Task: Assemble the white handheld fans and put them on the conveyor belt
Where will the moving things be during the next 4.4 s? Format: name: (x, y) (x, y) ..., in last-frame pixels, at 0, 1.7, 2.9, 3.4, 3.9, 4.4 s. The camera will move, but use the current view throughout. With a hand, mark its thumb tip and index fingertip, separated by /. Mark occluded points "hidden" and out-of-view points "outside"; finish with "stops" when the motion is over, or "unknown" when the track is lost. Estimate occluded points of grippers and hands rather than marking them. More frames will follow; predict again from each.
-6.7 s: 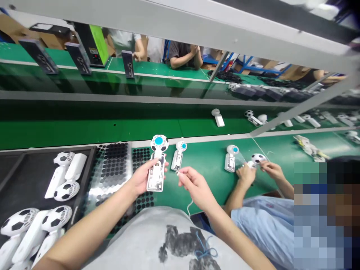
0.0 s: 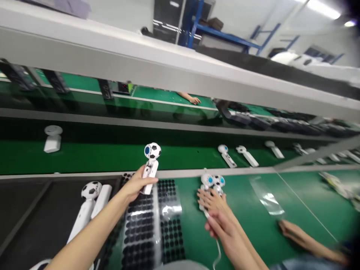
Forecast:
white soccer-ball handheld fan: (151, 167) (235, 245) (224, 191) stops
white soccer-ball handheld fan: (53, 139) (53, 139) (53, 139) (96, 140) (154, 158) (191, 215)
white charging cable: (207, 215) (245, 254) hidden hidden (225, 224) (251, 249)
left hand: (156, 176)/(152, 168) (251, 240)/(240, 244) (137, 147)/(129, 147) (108, 142)/(98, 142) (160, 163)/(163, 158) (223, 213)/(237, 228)
right hand: (207, 213)/(208, 213) (245, 253)/(245, 263) unknown

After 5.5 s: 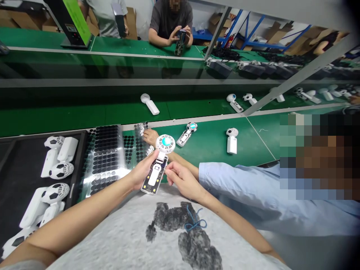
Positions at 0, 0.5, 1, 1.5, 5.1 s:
white soccer-ball handheld fan: (158, 164) (162, 167) (153, 162) (164, 135) (168, 129)
white charging cable: (166, 170) (170, 174) (182, 172) (181, 169) (166, 132)
left hand: (160, 150)/(165, 160) (162, 153)/(164, 159) (159, 154)/(158, 157) (170, 130)/(167, 134) (64, 107)/(64, 109)
right hand: (167, 170)/(167, 175) (173, 173)/(171, 177) (182, 170)/(181, 174) (180, 168)/(180, 174) (165, 131)/(167, 132)

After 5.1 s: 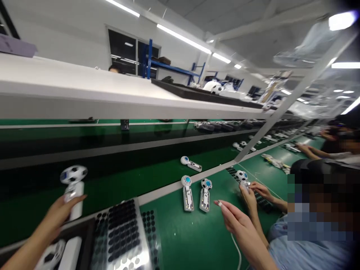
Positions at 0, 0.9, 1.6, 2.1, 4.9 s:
white soccer-ball handheld fan: (74, 191) (182, 238) (202, 233) (206, 238) (185, 196)
white soccer-ball handheld fan: hidden (108, 230) (108, 230) (108, 230) (141, 188)
white charging cable: (219, 203) (198, 249) (215, 243) (219, 248) hidden
left hand: (90, 190)/(86, 192) (186, 226)/(186, 230) (213, 225)/(205, 224) (216, 229)/(207, 230) (128, 179)/(132, 183)
right hand: (222, 204)/(216, 202) (200, 248)/(199, 261) (216, 242)/(220, 255) (221, 248)/(229, 263) unknown

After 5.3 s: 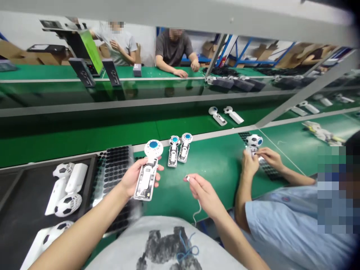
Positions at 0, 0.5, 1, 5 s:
white soccer-ball handheld fan: (149, 170) (163, 186) (160, 183) hidden
white charging cable: (187, 178) (169, 185) (167, 189) (176, 177)
left hand: (150, 162)/(161, 159) (158, 171)/(171, 168) (158, 174)/(165, 179) outside
right hand: (190, 177)/(184, 182) (172, 185)/(171, 194) (168, 186)/(167, 195) (173, 175)/(174, 183)

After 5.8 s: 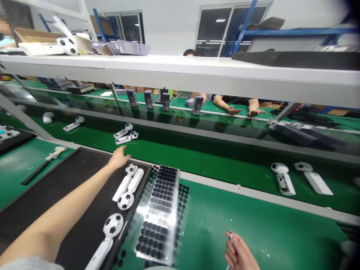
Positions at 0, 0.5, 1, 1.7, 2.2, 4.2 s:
white soccer-ball handheld fan: (127, 138) (136, 134) (160, 141) (240, 236) (244, 248) (233, 198)
white soccer-ball handheld fan: (123, 130) (123, 130) (123, 130) (123, 130) (123, 130) (175, 143)
white charging cable: (231, 236) (228, 228) (225, 221) (230, 240) (232, 250) (227, 222)
left hand: (130, 155)/(126, 147) (135, 138)/(131, 134) (163, 147)/(159, 146) (227, 212)/(224, 215) (239, 230)/(230, 222) (180, 148)/(176, 146)

